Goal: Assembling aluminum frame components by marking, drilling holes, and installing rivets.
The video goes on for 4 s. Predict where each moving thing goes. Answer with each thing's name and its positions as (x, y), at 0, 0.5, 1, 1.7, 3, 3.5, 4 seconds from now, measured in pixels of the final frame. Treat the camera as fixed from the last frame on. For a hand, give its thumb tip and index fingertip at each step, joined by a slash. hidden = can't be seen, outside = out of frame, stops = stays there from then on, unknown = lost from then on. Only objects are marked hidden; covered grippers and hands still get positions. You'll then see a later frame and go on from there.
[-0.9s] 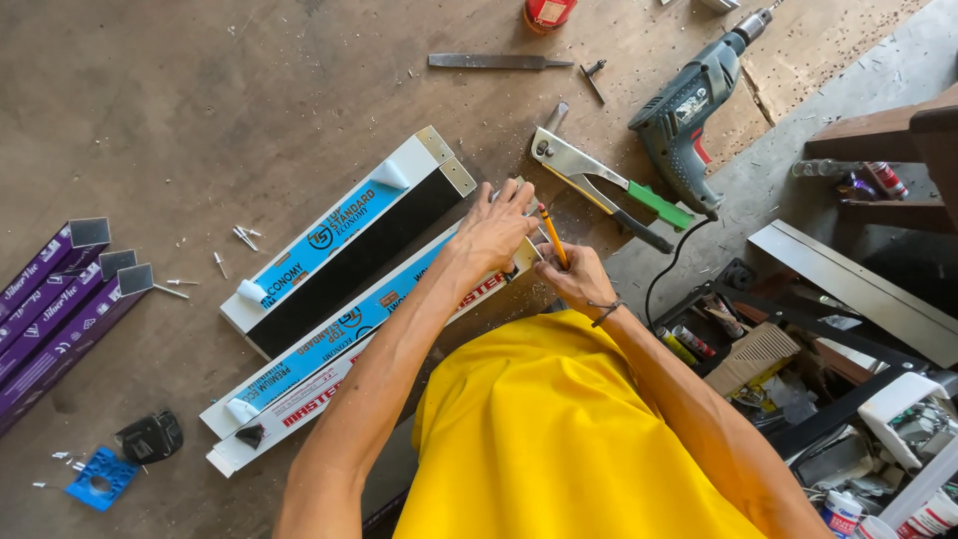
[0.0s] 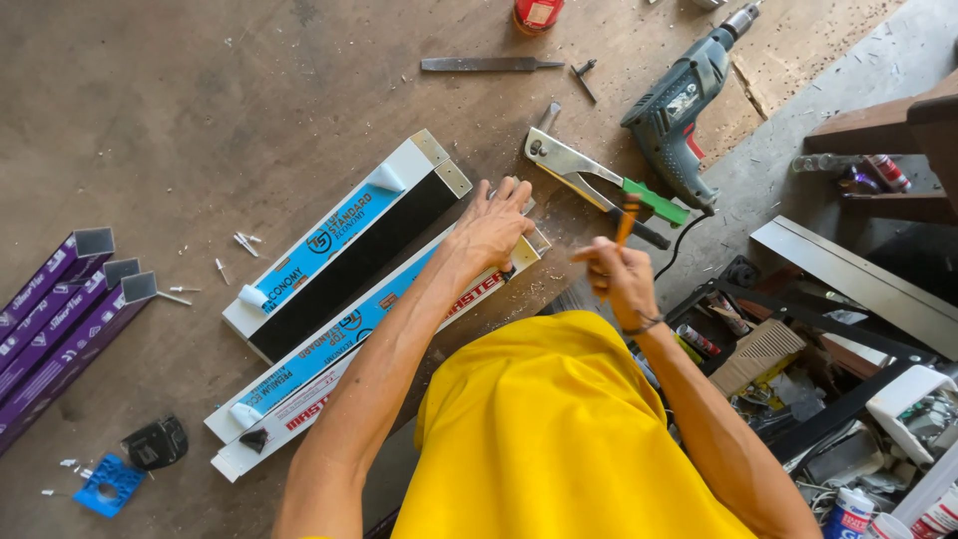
orange pencil: (623, 232) (625, 281) (561, 269) (571, 277) (571, 267) (569, 277) (617, 220)
right hand: (592, 240)/(574, 257) (593, 256)/(573, 254) (539, 261)/(539, 266) (541, 267)/(539, 258) (539, 263)/(537, 258) (537, 271)/(533, 268) (593, 219)/(594, 223)

